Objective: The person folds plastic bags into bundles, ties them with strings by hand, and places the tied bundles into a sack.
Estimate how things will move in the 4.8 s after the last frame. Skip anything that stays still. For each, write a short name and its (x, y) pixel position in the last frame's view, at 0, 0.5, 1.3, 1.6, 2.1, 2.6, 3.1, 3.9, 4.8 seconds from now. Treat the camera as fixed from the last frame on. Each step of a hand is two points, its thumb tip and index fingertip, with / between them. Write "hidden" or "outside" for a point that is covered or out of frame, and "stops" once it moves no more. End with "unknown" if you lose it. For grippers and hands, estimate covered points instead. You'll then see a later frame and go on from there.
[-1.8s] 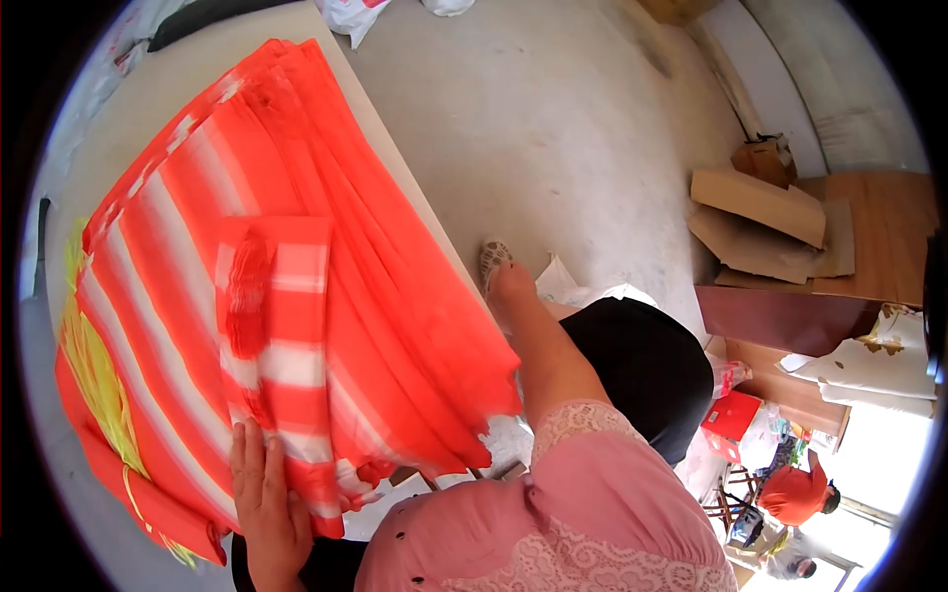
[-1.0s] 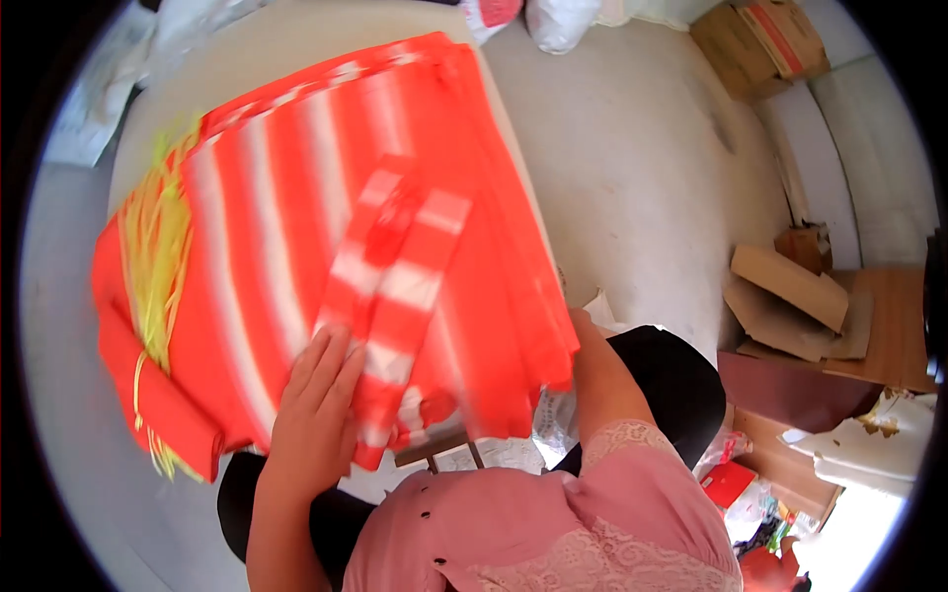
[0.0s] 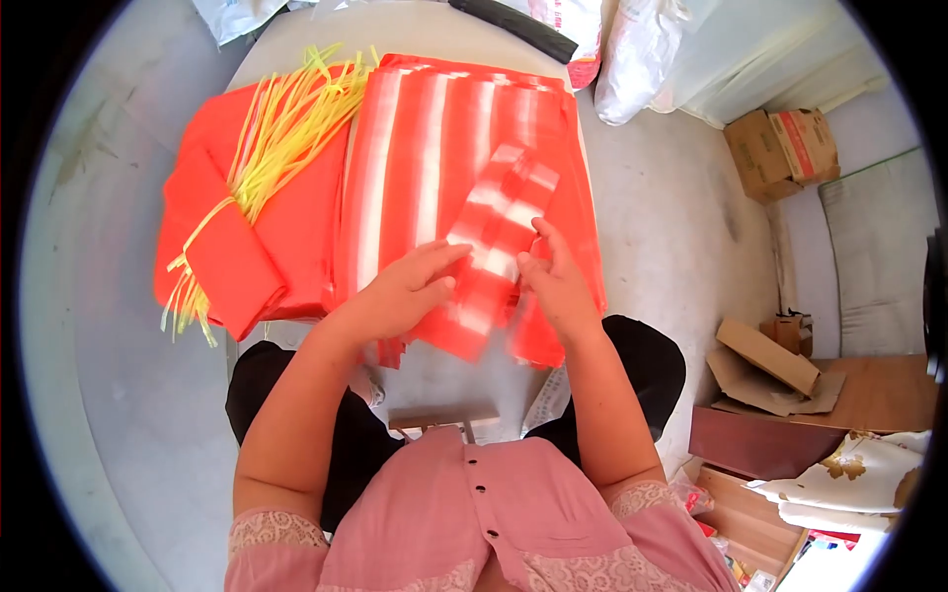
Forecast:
folded red and white striped bag bundle: (489, 249) (489, 252) (484, 264) (488, 262) (499, 263) (474, 261) (468, 253) (485, 251) (483, 243)
yellow plastic string: hidden hidden hidden hidden hidden (395, 190) (411, 213) (536, 265) (486, 190)
left hand: (448, 285)/(466, 252) (449, 299)/(470, 274) (446, 330)/(465, 255) (315, 209)/(306, 188) (303, 205)/(292, 198) (404, 229)/(423, 250) (457, 271)/(435, 235) (470, 267)/(463, 208) (456, 255)/(470, 210)
right hand: (516, 257)/(532, 228) (482, 256)/(537, 198) (472, 260)/(525, 208) (489, 255)/(526, 206) (501, 253)/(539, 210) (488, 241)/(518, 204) (470, 249)/(513, 200) (546, 269)/(550, 251) (490, 237)/(481, 218)

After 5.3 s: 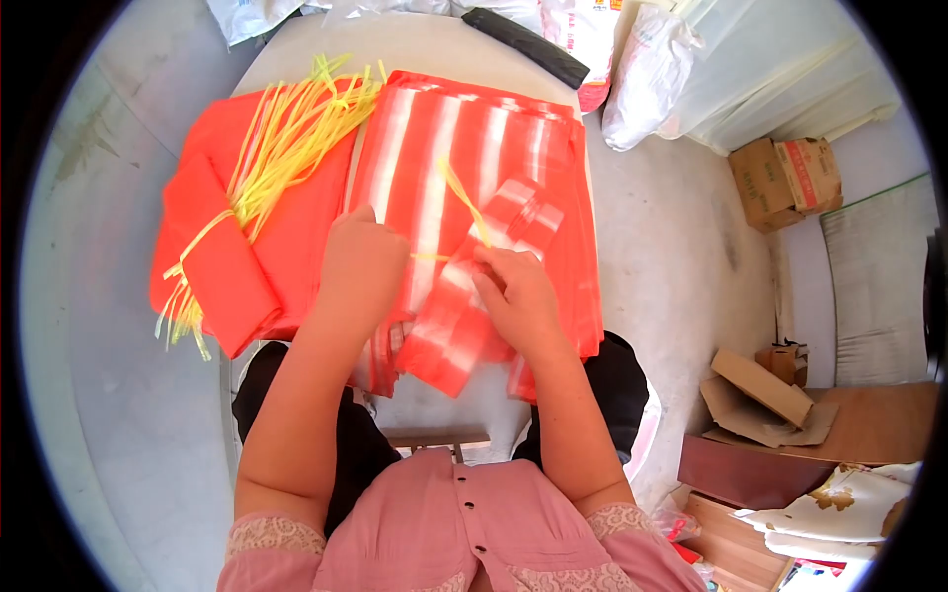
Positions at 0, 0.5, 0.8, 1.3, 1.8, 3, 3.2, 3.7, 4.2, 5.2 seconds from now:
folded red and white striped bag bundle: (471, 281) (481, 287) (481, 283) (484, 288) (481, 285) (488, 282) (485, 282) (507, 285) stops
yellow plastic string: (477, 229) (479, 224) (490, 238) (497, 254) (511, 257) (493, 261) (493, 269) (509, 278) (502, 277) (511, 266)
left hand: (393, 257)/(387, 257) (476, 266)/(487, 254) (468, 254)/(490, 232) (484, 256)/(500, 237) (478, 261)/(482, 250) (468, 248)/(461, 242) (460, 252)/(444, 250) (478, 269)/(451, 274) (481, 275)/(451, 278) (493, 275)/(496, 261)
right hand: (477, 277)/(479, 254) (477, 268)/(477, 248) (489, 262)/(484, 258) (480, 266)/(480, 251) (491, 258)/(491, 246) (506, 271)/(504, 253) (512, 282)/(510, 263) (536, 289)/(537, 271) (516, 276)/(519, 285) (507, 273)/(509, 266)

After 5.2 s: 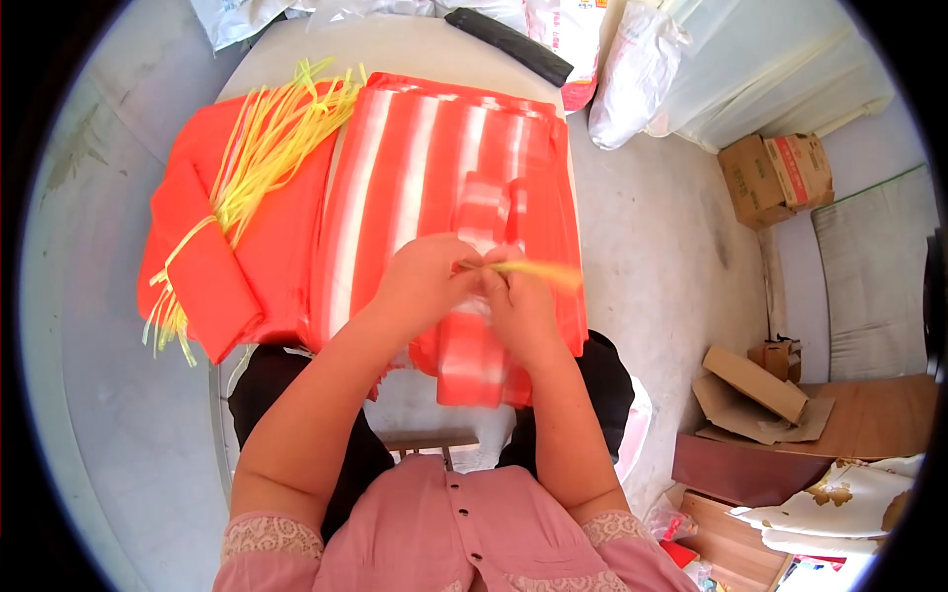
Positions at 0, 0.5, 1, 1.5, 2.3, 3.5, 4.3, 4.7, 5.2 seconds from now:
folded red and white striped bag bundle: (478, 289) (483, 288) (478, 291) (480, 291) (489, 300) (550, 339) (667, 427) (642, 454) (582, 441)
yellow plastic string: (489, 266) (482, 270) (478, 273) (481, 277) (482, 288) hidden (685, 418) (652, 451) (589, 440)
left hand: (470, 276)/(473, 262) (461, 279)/(457, 278) (467, 279)/(463, 279) (465, 268)/(460, 271) (471, 307)/(460, 284) (529, 366)/(517, 337) (618, 497)/(617, 468) (594, 499)/(596, 487) (605, 499)/(603, 484)
right hand: (484, 274)/(487, 267) (484, 279)/(481, 256) (485, 283)/(485, 257) (487, 291)/(495, 257) (511, 286)/(533, 253) (521, 317)/(526, 276) (657, 444)/(674, 393) (635, 469)/(645, 443) (575, 458)/(586, 444)

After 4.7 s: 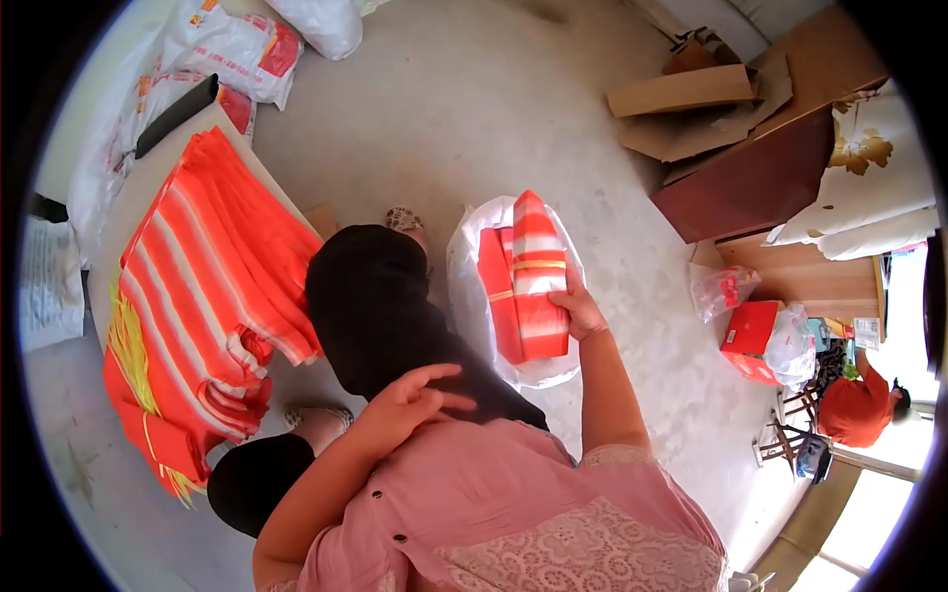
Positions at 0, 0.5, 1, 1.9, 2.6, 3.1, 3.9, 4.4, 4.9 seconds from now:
folded red and white striped bag bundle: (539, 274) (528, 291) (529, 278) (532, 281) (518, 301) hidden hidden hidden hidden
yellow plastic string: (539, 265) (529, 286) (532, 279) (532, 279) hidden hidden hidden hidden hidden
left hand: (439, 393)/(455, 370) (446, 387)/(460, 361) (450, 385)/(465, 362) (443, 386)/(465, 366) (280, 455)/(282, 425) (219, 482)/(212, 478) (216, 485)/(212, 480) (213, 476)/(209, 472) (205, 452)/(203, 454)
right hand: (549, 295)/(549, 255) (538, 311)/(541, 288) (526, 310)/(519, 282) (534, 333)/(528, 312) (496, 263)/(499, 236) (403, 219)/(401, 197) (402, 255)/(404, 224) (397, 237)/(404, 222) (393, 231)/(402, 219)

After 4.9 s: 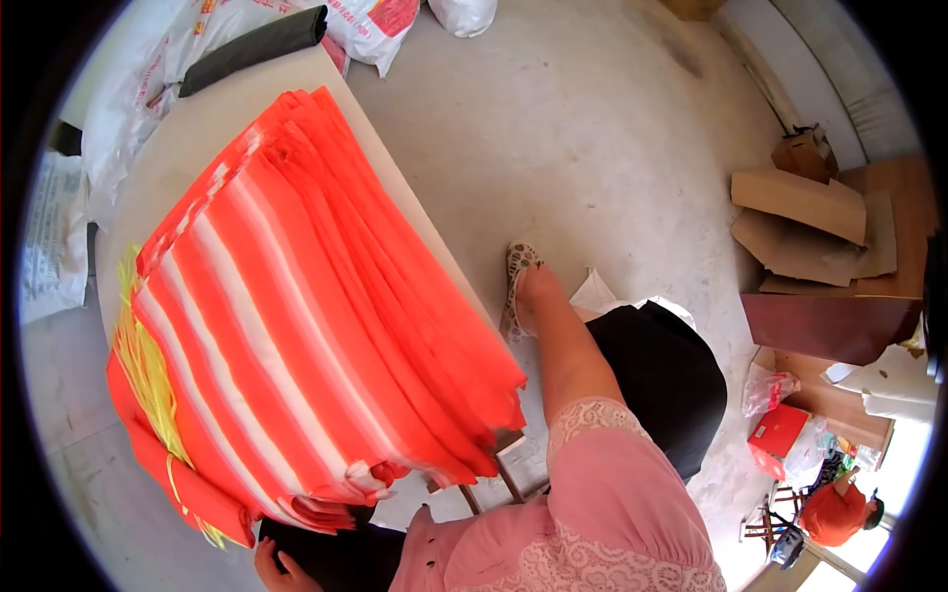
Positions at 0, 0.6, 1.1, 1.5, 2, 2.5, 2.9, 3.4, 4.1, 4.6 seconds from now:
right hand: (521, 289)/(532, 275) (514, 314)/(524, 290) (497, 337)/(505, 333) (480, 312)/(495, 301) (526, 298)/(529, 293) (526, 277)/(531, 281) stops

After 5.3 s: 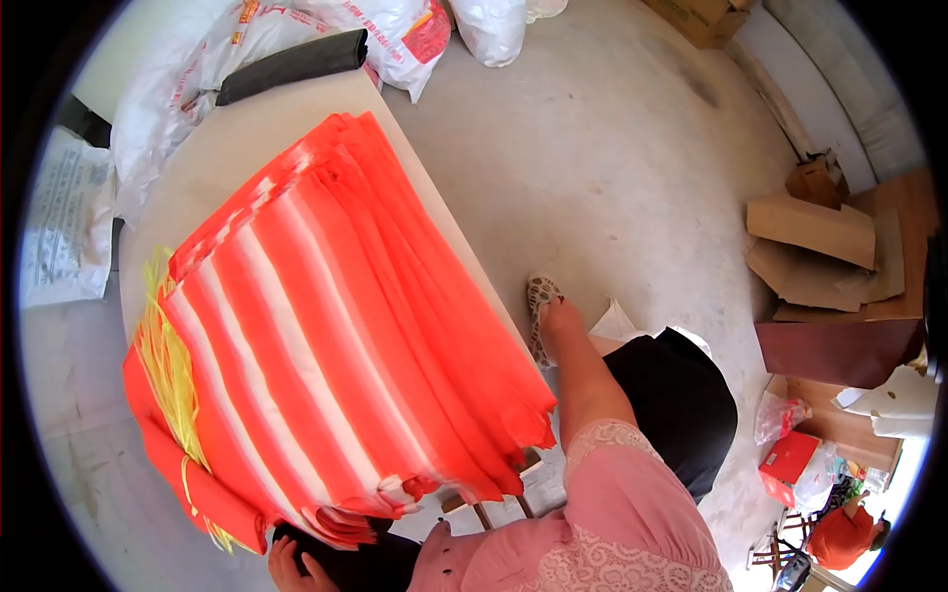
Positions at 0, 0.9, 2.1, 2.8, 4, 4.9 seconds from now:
left hand: (302, 549)/(292, 540) (303, 552)/(292, 543) (306, 558)/(294, 550) (307, 553)/(292, 542) (320, 564)/(305, 562) (332, 578)/(317, 572)
right hand: (547, 310)/(553, 308) (546, 325)/(549, 320) (548, 328)/(551, 319) (548, 322)/(551, 315) outside (600, 467)/(606, 461)

